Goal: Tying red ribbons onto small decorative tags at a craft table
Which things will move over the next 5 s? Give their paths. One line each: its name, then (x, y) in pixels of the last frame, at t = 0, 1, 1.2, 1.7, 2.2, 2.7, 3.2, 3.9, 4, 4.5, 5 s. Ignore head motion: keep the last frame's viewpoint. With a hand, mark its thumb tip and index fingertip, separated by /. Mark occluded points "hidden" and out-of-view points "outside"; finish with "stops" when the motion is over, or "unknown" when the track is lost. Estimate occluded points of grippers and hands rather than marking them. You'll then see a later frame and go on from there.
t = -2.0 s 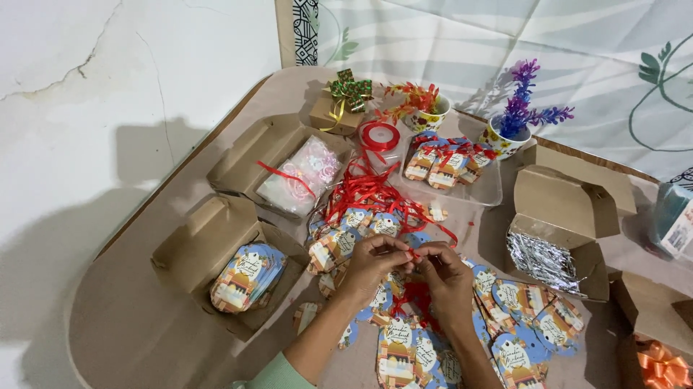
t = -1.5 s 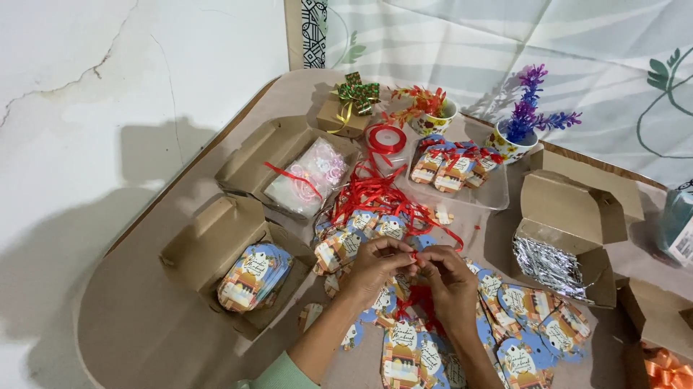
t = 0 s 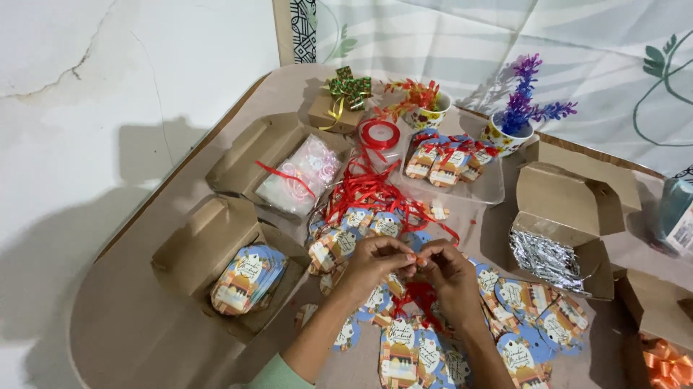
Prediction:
left hand: (414, 258)/(415, 257) (406, 254)/(402, 250) (408, 256)/(406, 250) (413, 258)/(412, 250) stops

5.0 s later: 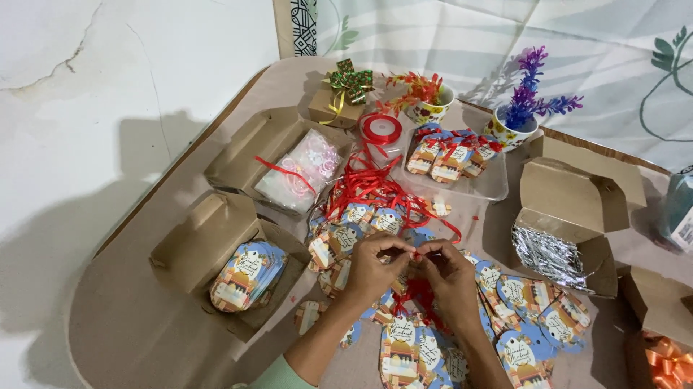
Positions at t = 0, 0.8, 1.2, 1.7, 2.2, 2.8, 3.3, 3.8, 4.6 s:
thin red ribbon piece: (416, 255) (414, 250) (413, 249) (426, 241) (458, 240) (464, 234) (464, 238) (483, 229) (483, 229)
thin red ribbon piece: hidden hidden hidden hidden hidden hidden (408, 230) (421, 250) (424, 247)
left hand: (411, 254)/(414, 250) (409, 246)/(407, 242) (409, 248)/(407, 241) (399, 239)/(399, 231) (371, 230)/(364, 214) (365, 240)/(353, 211) (390, 247)/(403, 232) (405, 254)/(415, 245) (404, 253)/(412, 245)
right hand: (421, 256)/(415, 254) (417, 258)/(422, 251) (419, 257)/(422, 251) (450, 250)/(447, 246) (460, 246)/(471, 231) (460, 247)/(458, 238) (459, 243)/(472, 227) (437, 249)/(433, 241) (440, 257)/(433, 260)

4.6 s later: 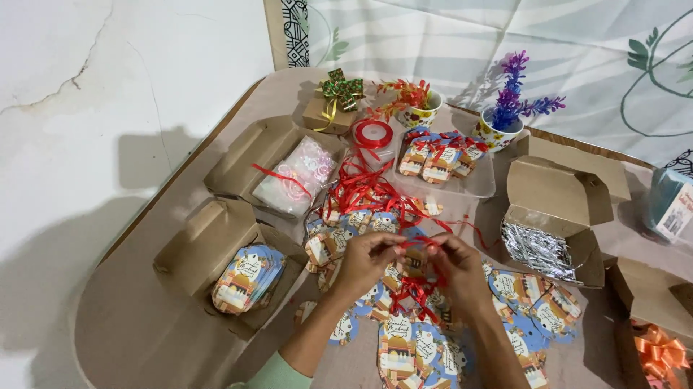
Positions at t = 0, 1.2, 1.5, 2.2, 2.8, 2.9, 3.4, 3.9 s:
left hand: (397, 250)/(405, 242) (399, 253)/(414, 232) (404, 243)/(405, 256) (399, 240)/(401, 252) (402, 251)/(397, 261) (402, 249)/(396, 258) (408, 250)/(407, 253) (411, 253)/(409, 247)
right hand: (432, 252)/(425, 256) (414, 256)/(407, 255) (414, 254)/(410, 260) (424, 254)/(424, 256) (420, 254)/(416, 249) (417, 256)/(413, 252) (415, 249)/(410, 247) (406, 251)/(407, 250)

